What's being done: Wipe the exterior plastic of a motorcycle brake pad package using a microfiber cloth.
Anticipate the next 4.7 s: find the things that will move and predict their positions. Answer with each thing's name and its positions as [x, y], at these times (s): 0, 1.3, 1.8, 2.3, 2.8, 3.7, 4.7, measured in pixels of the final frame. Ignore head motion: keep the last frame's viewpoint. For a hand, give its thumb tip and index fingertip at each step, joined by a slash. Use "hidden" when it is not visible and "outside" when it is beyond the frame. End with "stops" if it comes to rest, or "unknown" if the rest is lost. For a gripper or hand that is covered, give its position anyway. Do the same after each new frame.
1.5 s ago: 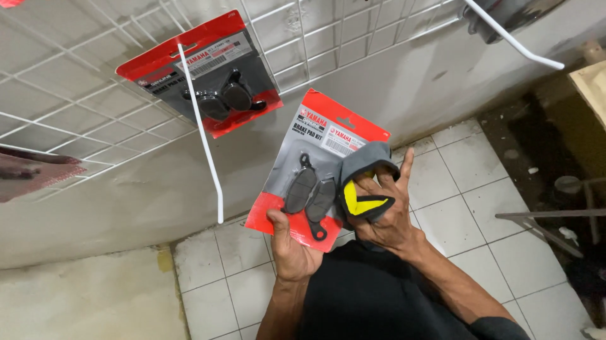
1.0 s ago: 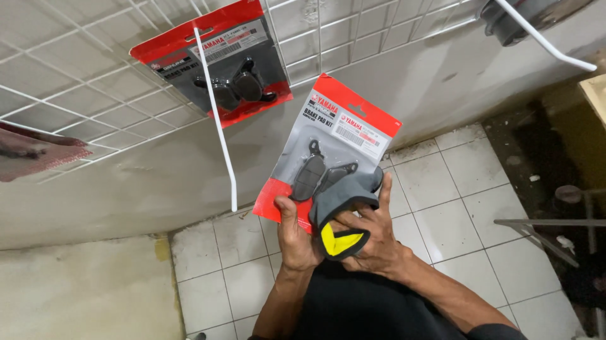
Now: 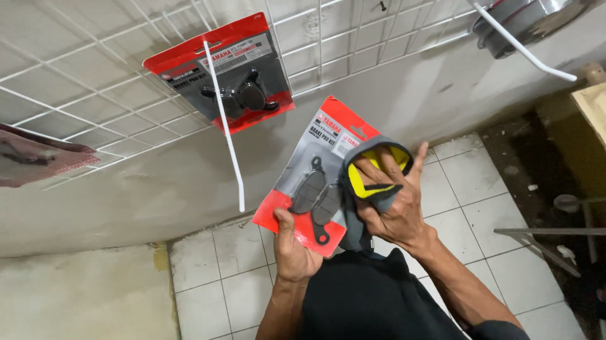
red and gray Yamaha brake pad package: [325, 177] [342, 180] [341, 178] [339, 182] [346, 173] [315, 171] [332, 179]
gray and yellow microfiber cloth: [371, 184] [356, 202] [350, 204] [354, 182] [342, 188] [371, 182] [341, 222]
left hand: [281, 210]/[314, 185] [301, 201]/[328, 204] [305, 207]/[328, 193] [305, 208]/[326, 184] [287, 206]/[324, 185] [277, 201]/[300, 177] [281, 206]/[314, 183]
right hand: [357, 203]/[349, 175] [342, 237]/[337, 206] [340, 236]/[334, 207] [326, 197]/[324, 170] [311, 223]/[299, 195] [350, 221]/[345, 187] [330, 247]/[317, 219]

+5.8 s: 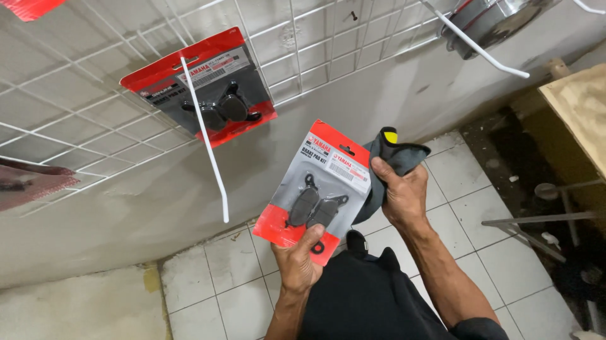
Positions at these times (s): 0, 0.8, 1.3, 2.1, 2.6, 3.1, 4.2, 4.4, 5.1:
red and gray Yamaha brake pad package: [315, 194] [328, 216] [327, 211] [318, 198] [310, 195] [315, 200] [319, 206] [328, 201] [324, 202]
gray and yellow microfiber cloth: [389, 162] [377, 176] [385, 183] [412, 164] [348, 189] [345, 189] [370, 179] [348, 196] [334, 196]
left hand: [318, 231]/[300, 201] [316, 246]/[312, 216] [312, 241]/[311, 212] [315, 241]/[310, 200] [308, 238]/[300, 202] [316, 240]/[310, 203] [323, 238]/[317, 204] [324, 243]/[324, 213] [326, 243]/[327, 229]
right hand: [376, 165]/[379, 158] [362, 183]/[366, 177] [371, 190]/[381, 192] [389, 194]/[396, 172] [332, 225]/[326, 189] [335, 214]/[329, 177] [375, 178]/[365, 173] [324, 232]/[314, 208] [314, 260]/[306, 237]

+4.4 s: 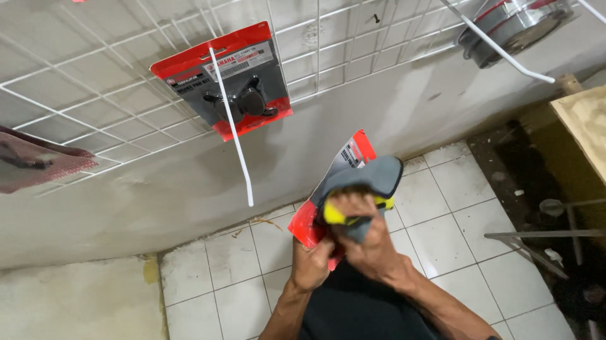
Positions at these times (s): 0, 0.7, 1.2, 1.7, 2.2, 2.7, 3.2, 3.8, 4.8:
red and gray Yamaha brake pad package: [338, 199] [335, 199] [334, 200] [328, 201] [323, 199] [328, 203] [329, 203] [339, 211] [331, 198]
gray and yellow microfiber cloth: [361, 194] [345, 194] [352, 187] [359, 172] [361, 190] [356, 191] [360, 194] [364, 186] [366, 187]
left hand: [332, 241]/[333, 211] [334, 240]/[336, 226] [334, 240]/[335, 226] [327, 238]/[325, 221] [325, 238]/[315, 212] [332, 246]/[323, 209] [332, 245]/[327, 216] [333, 252]/[331, 218] [332, 239]/[321, 205]
right hand: [335, 229]/[326, 204] [323, 256]/[316, 233] [336, 219]/[325, 200] [338, 210]/[325, 180] [348, 228]/[339, 200] [337, 230]/[332, 214] [343, 232]/[334, 212] [336, 231]/[322, 195] [354, 225]/[342, 202]

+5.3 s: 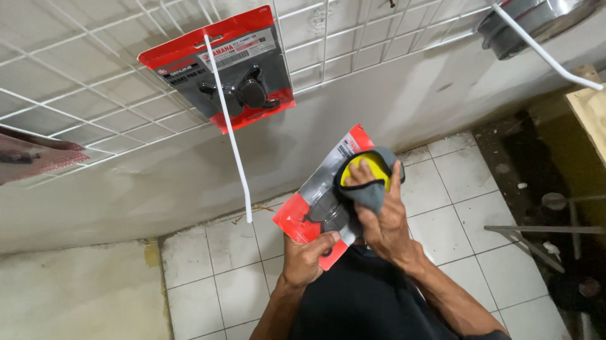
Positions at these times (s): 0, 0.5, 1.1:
red and gray Yamaha brake pad package: [333, 198] [337, 215] [331, 215]
gray and yellow microfiber cloth: [368, 178] [372, 182] [386, 203]
left hand: [335, 237]/[329, 208] [337, 242]/[341, 222] [324, 243]/[327, 214]
right hand: [354, 210]/[342, 185] [337, 203]/[313, 188] [367, 174]/[366, 173]

